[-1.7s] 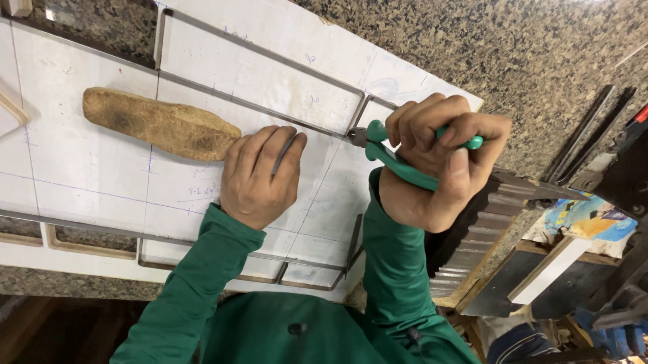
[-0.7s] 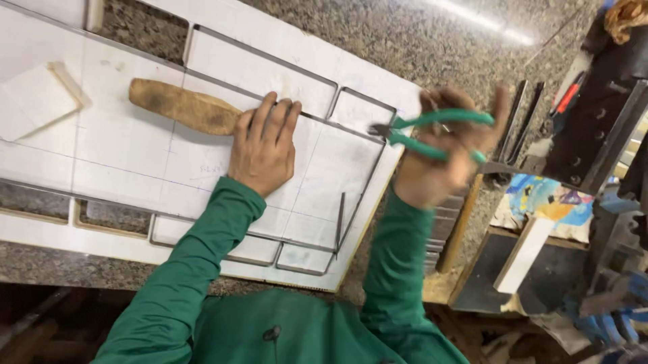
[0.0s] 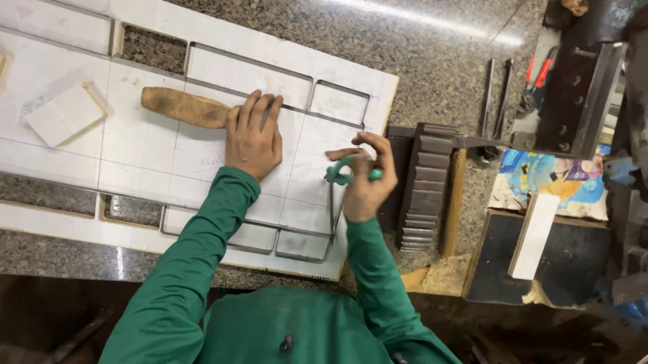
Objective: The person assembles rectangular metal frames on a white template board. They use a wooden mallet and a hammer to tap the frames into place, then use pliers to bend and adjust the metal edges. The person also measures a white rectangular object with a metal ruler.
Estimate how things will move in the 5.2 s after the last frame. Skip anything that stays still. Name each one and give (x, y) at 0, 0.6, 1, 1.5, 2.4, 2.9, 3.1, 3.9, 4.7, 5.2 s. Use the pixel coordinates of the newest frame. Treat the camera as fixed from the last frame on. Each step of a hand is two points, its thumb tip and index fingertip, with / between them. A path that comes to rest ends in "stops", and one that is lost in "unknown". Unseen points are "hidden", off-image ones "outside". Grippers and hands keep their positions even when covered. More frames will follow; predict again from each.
green-handled pliers: (346, 172) (365, 127) (339, 89) (329, 89) (377, 109) (359, 113) (353, 91) (344, 75) (415, 154) (339, 172)
left hand: (271, 130)/(276, 97) (271, 128)/(277, 97) (274, 128)/(279, 95) (274, 126)/(279, 93) (274, 127)/(276, 95) (274, 128)/(278, 93) (276, 127)/(279, 93) (277, 123)/(281, 88) (274, 121)/(277, 89) (272, 117)/(275, 87)
right hand: (361, 154)/(362, 137) (409, 99)/(406, 83) (367, 68)/(368, 39) (356, 53)/(348, 60) (423, 90)/(439, 53) (409, 97)/(418, 63) (401, 79)/(413, 44) (384, 53)/(387, 26) (447, 134)/(458, 130) (349, 143)/(351, 140)

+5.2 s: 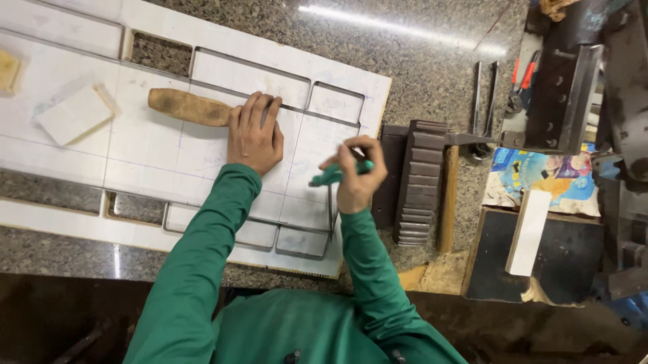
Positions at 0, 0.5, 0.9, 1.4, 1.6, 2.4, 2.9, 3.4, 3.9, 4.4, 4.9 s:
green-handled pliers: (337, 174) (320, 183) (319, 186) (377, 105) (352, 78) (346, 95) (312, 144) (310, 135) (313, 144) (321, 157) (319, 169)
left hand: (274, 127)/(276, 99) (274, 127)/(273, 97) (274, 130)/(271, 105) (282, 134)/(280, 110) (283, 135)/(280, 111) (285, 142)/(278, 121) (318, 174)/(318, 156) (327, 156)/(309, 134) (325, 188)/(306, 165) (353, 226)/(343, 203) (279, 159)/(261, 142)
right hand: (346, 146)/(348, 145) (344, 145)/(343, 144) (324, 171)/(335, 147) (420, 60)/(399, 48) (384, 26)/(360, 6) (345, 89)/(336, 64) (312, 191)/(305, 184) (312, 184)/(291, 176) (314, 183)/(301, 169) (317, 180)/(301, 163) (311, 187)/(302, 169)

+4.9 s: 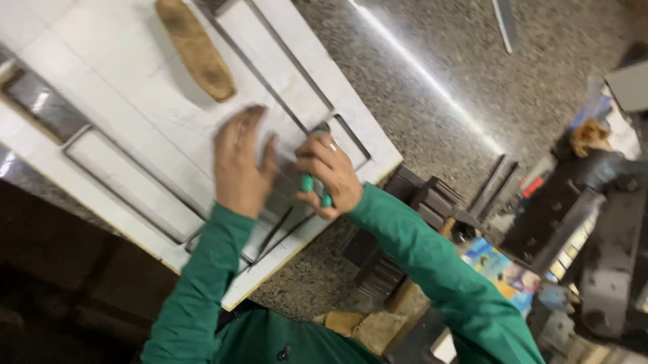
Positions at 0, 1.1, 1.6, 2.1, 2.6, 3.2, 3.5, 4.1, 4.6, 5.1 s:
green-handled pliers: (317, 174) (342, 121) (353, 121) (338, 123) (361, 135) (333, 186) (330, 219) (193, 263) (220, 228) (227, 243)
white template board with metal frames: (192, 116) (192, 116) (192, 116) (192, 116) (192, 116) (168, 95) (123, 64) (151, 19) (108, 73) (74, 93)
left hand: (272, 137)/(264, 109) (266, 118)/(266, 90) (269, 115)/(269, 90) (269, 115)/(269, 92) (269, 118)/(266, 96) (267, 274)/(276, 234) (183, 281)/(191, 237) outside/(30, 173) outside/(2, 152) (94, 157)/(106, 146)
right hand: (298, 189)/(298, 165) (372, 106)/(353, 71) (420, 87)/(379, 101) (380, 92)/(349, 93) (396, 110)/(370, 94) (316, 185)/(337, 176) (267, 214)/(281, 204) (109, 247)/(140, 231) (225, 218)/(230, 204) (236, 237)/(291, 243)

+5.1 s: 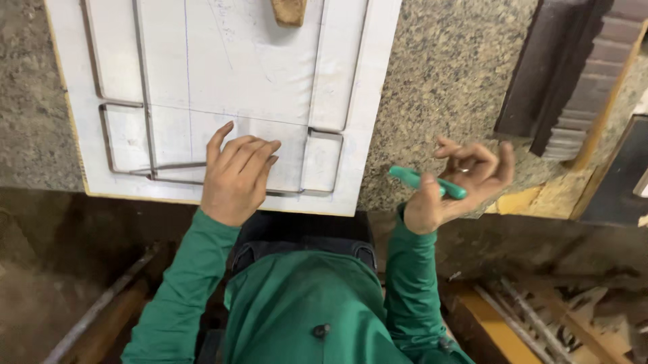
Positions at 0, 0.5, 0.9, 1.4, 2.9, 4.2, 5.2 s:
green-handled pliers: (423, 182) (410, 168) (388, 162) (385, 165) (396, 118) (298, 70) (285, 70)
left hand: (270, 159)/(274, 146) (285, 146)/(291, 132) (311, 143)/(315, 126) (332, 139)/(341, 134) (250, 160)/(253, 152) (261, 137)/(248, 133) (247, 139)/(239, 135)
right hand: (430, 174)/(497, 154) (481, 151)/(478, 121) (449, 152)/(464, 122) (458, 168)/(426, 151) (461, 99)/(435, 74) (255, 5)/(250, 54) (245, 11)/(256, 54)

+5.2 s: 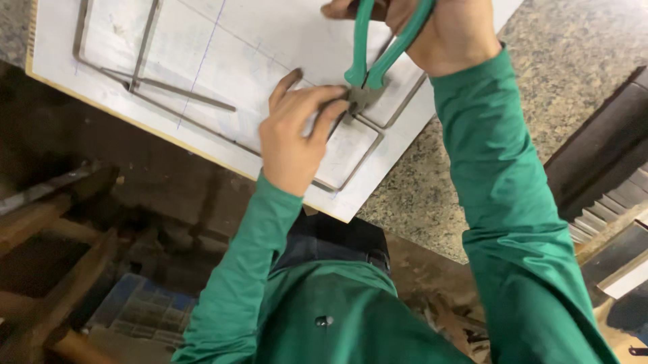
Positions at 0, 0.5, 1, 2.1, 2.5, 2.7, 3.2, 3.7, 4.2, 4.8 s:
green-handled pliers: (377, 53) (349, 41) (325, 30) stops
wooden mallet block: hidden hidden (394, 2) (368, 160) (436, 200) (396, 167) (372, 147) (385, 154) (415, 178) (432, 178)
left hand: (342, 101)/(337, 92) (305, 96)/(311, 81) (243, 76)/(247, 51) (282, 165)/(296, 150) (291, 158)/(304, 143) (291, 158)/(305, 143) (290, 161)/(301, 143) (295, 182)/(298, 149) (294, 152)/(301, 141) (356, 117)/(361, 74)

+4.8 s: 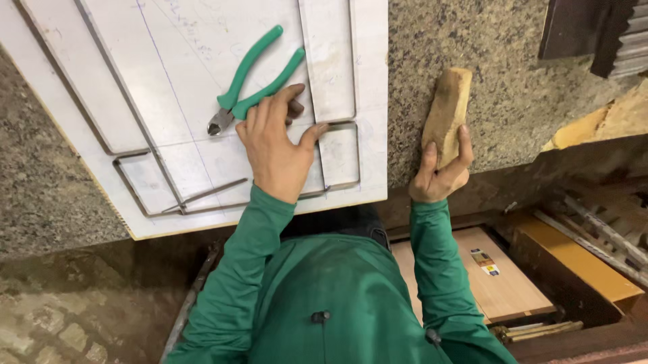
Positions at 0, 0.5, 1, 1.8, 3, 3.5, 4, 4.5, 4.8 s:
wooden mallet block: (447, 117) (447, 113) (441, 113) (438, 123) (322, 197) (244, 183) (194, 147) stops
white template board with metal frames: (218, 109) (218, 109) (218, 109) (218, 109) (218, 109) (218, 109) (156, 59) (149, 65) (171, 45)
left hand: (321, 124)/(301, 87) (330, 126)/(324, 111) (327, 115)/(321, 116) (275, 224)/(265, 208) (262, 228)/(242, 215) (137, 227)/(107, 217) (138, 211)/(134, 208) (228, 247)/(205, 231) (245, 229)/(219, 216)
right hand: (437, 142)/(467, 125) (438, 143)/(469, 124) (432, 139)/(463, 121) (436, 157)/(466, 134) (331, 224)/(333, 189) (248, 214)/(247, 173) (232, 212)/(227, 192) (298, 222)/(295, 201) (314, 218)/(308, 201)

